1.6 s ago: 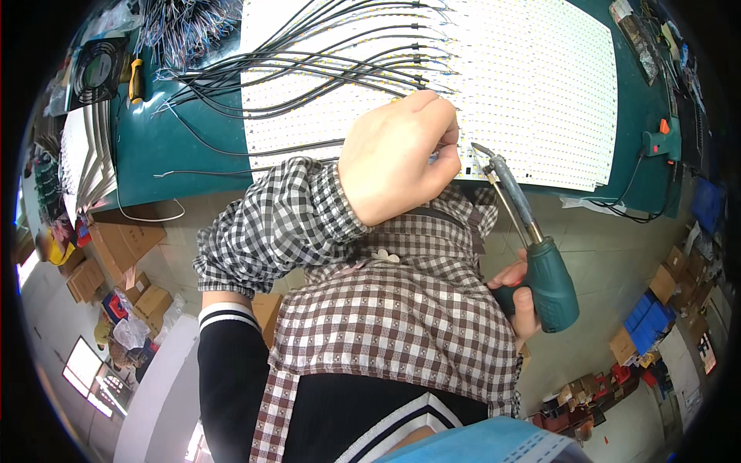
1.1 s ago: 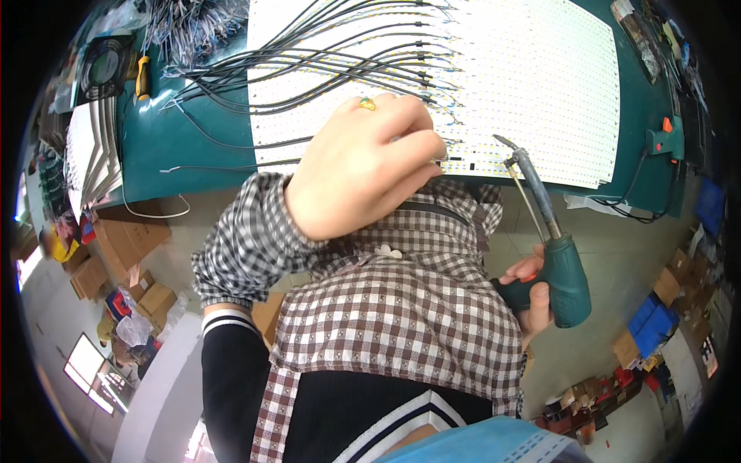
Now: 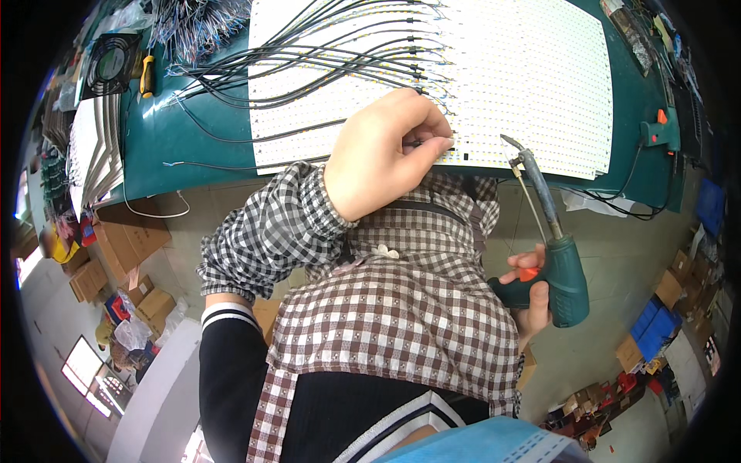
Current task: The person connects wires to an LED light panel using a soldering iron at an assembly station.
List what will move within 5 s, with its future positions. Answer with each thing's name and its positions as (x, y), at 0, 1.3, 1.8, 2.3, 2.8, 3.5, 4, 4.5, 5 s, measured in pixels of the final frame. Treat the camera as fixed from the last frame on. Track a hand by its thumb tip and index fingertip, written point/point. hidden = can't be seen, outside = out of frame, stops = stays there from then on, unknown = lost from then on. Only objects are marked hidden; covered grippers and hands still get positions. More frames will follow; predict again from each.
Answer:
green soldering gun: (563, 273) (542, 276) (550, 281) (613, 228) (666, 151) (661, 153) (675, 149) (673, 106) (666, 95)
white LED panel with soldered wires: (435, 69) (435, 69) (435, 69) (435, 69) (435, 69) (411, 60) (377, 49) (47, 185) hidden
black lead wire: (296, 131) (296, 131) (296, 131) (296, 131) (296, 131) (279, 101) (247, 104) hidden hidden
black lead wire: (296, 162) (298, 162) (291, 164) (284, 166) (281, 146) (282, 142) (248, 140) hidden hidden
right hand: (540, 285)/(540, 242) (514, 291)/(518, 249) (524, 297)/(524, 249) (624, 247)/(594, 197) (670, 167)/(644, 128) (667, 155)/(642, 123) (678, 154)/(653, 115) (682, 118)/(654, 84) (672, 97)/(647, 68)

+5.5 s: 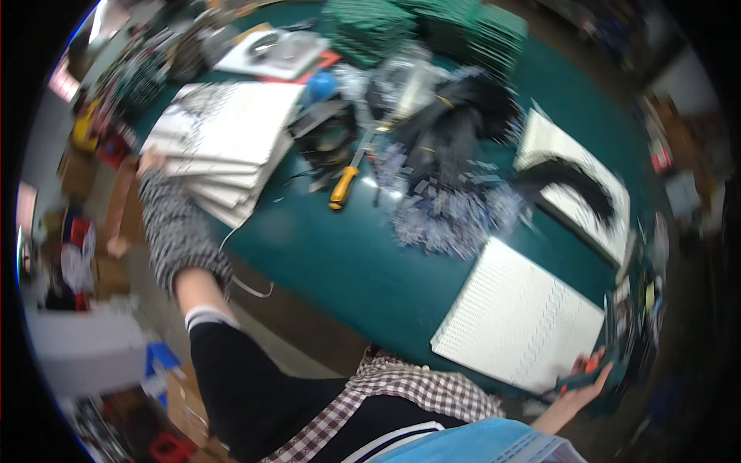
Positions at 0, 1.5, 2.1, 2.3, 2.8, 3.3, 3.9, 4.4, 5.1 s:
green soldering gun: (607, 363) (594, 372) (596, 376) (596, 377) (596, 377) (598, 370) (604, 372) (622, 374) (621, 351)
white LED panel with soldered wires: (222, 120) (281, 130) stops
small bunch of black wires: hidden (555, 170) (564, 161) (573, 150) (578, 136) (563, 200) (520, 305) (514, 307) (502, 305)
left hand: (162, 157)/(151, 146) (550, 183)/(556, 171) (565, 169)/(565, 160) (574, 157)/(573, 154) (585, 147)/(572, 147) (616, 109)/(609, 98) (519, 325)/(513, 320) (513, 312)/(515, 304) (514, 315)/(515, 310)
right hand: (611, 363)/(607, 350) (593, 377)/(584, 360) (596, 379)/(587, 363) (596, 380)/(588, 365) (598, 377)/(590, 362) (598, 373)/(590, 357) (608, 371)/(598, 355) (624, 377)/(613, 359) (619, 355)/(606, 339)

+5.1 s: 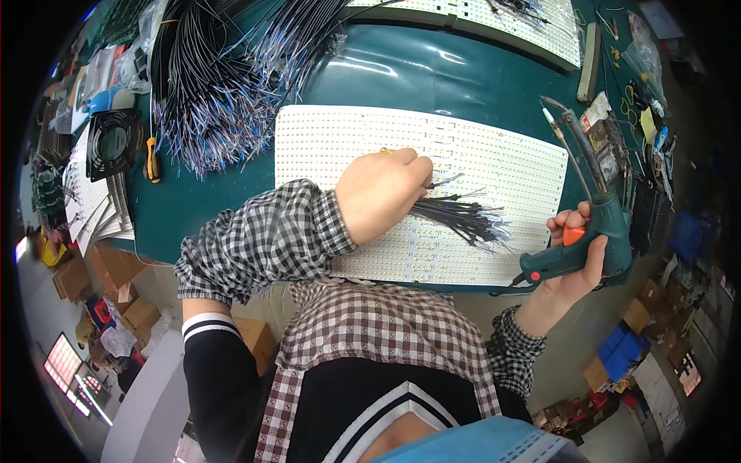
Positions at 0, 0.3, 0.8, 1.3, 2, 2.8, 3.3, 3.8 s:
green soldering gun: (607, 231) (605, 233) (595, 240) (588, 242) (580, 245) (542, 244) (535, 242) (533, 241)
black lead wire: (431, 185) (389, 136) (320, 140) (317, 136) (335, 136) (418, 130) stops
left hand: (422, 191)/(420, 182) (368, 135)/(374, 127) (417, 142)/(414, 132) (421, 129)/(416, 122) (429, 130)/(425, 124) stops
right hand: (603, 240)/(582, 202) (603, 242)/(583, 208) (590, 254)/(571, 216) (584, 255)/(565, 221) (572, 260)/(556, 220) (520, 254)/(517, 225) (504, 254)/(510, 223) (503, 253)/(509, 224)

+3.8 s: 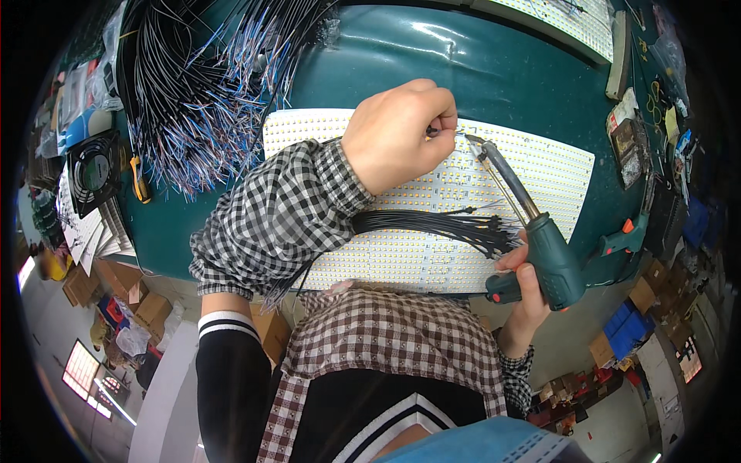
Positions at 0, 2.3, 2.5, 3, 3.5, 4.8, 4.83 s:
green soldering gun: (551, 255) (553, 257) (558, 262) (571, 272) (579, 278) (564, 273) (564, 273)
black lead wire: (432, 132) (441, 127) (441, 127) (341, 131) stops
black lead wire: hidden hidden hidden hidden (418, 168) (344, 162) (344, 162)
left hand: (444, 131)/(441, 125) (450, 132)/(446, 125) (451, 132)/(446, 125) (457, 181)/(464, 163) (413, 174)/(411, 164) (446, 148)/(443, 142) (447, 149)/(443, 143)
right hand: (519, 266)/(527, 232) (523, 268)/(526, 235) (532, 271)/(525, 243) (549, 279)/(547, 243) (563, 286)/(560, 244) (546, 284)/(543, 241) (546, 283)/(542, 241)

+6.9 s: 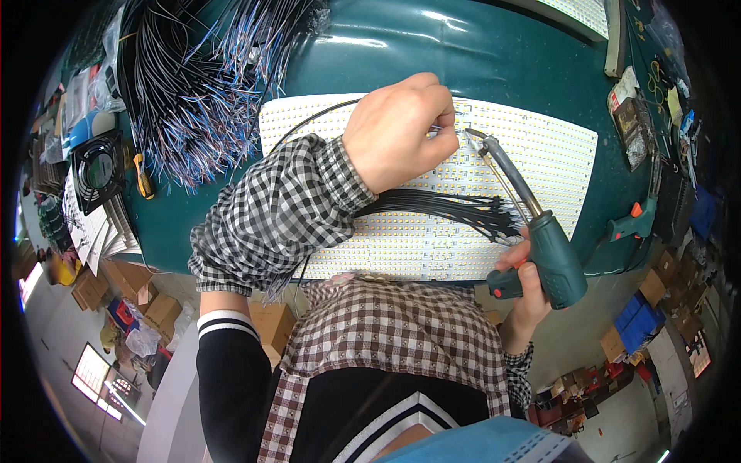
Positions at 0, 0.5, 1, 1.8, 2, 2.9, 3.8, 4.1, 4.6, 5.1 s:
green soldering gun: (553, 253) (551, 252) (555, 254) (563, 256) (563, 256) (552, 254) (570, 262) (583, 263) (546, 183) (533, 124)
black lead wire: (438, 130) (439, 129) (438, 128) (440, 123) (337, 139) (339, 137) (440, 131) hidden hidden hidden
left hand: (444, 129)/(439, 122) (444, 129)/(440, 122) (445, 129)/(440, 122) (450, 126)/(446, 118) (449, 126)/(445, 119) (450, 128)/(444, 120) (450, 129)/(444, 120) (459, 132)/(453, 114) (462, 218)/(478, 179) (450, 190)/(461, 162)
right hand: (521, 264)/(525, 232) (515, 263)/(524, 231) (520, 264)/(525, 233) (539, 266)/(540, 226) (538, 266)/(539, 227) (517, 264)/(527, 229) (551, 276)/(542, 235) (584, 271)/(561, 227) (496, 293)/(497, 215) (422, 228)/(420, 229)

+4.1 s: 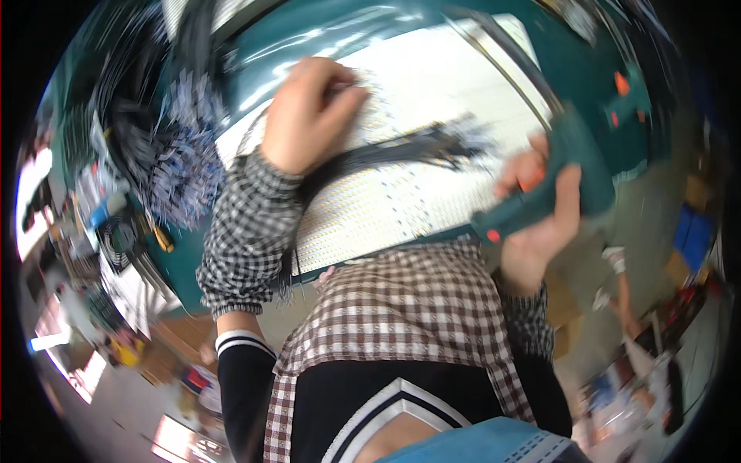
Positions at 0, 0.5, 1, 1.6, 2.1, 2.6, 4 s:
green soldering gun: (572, 160) (444, 82) (371, 36) (519, 154) (578, 102) (604, 112) (560, 161)
left hand: (356, 92)/(345, 81) (399, 170)/(392, 123) (351, 144)/(348, 114) (445, 232)/(443, 181) (262, 145)/(247, 125) (349, 153)/(344, 143) (327, 116)/(320, 111)
right hand: (576, 169)/(523, 131) (437, 230)/(411, 145) (445, 216)/(446, 218) (496, 259)/(489, 198) (562, 143)/(515, 77) (598, 138)/(551, 81) (523, 203)/(526, 126)

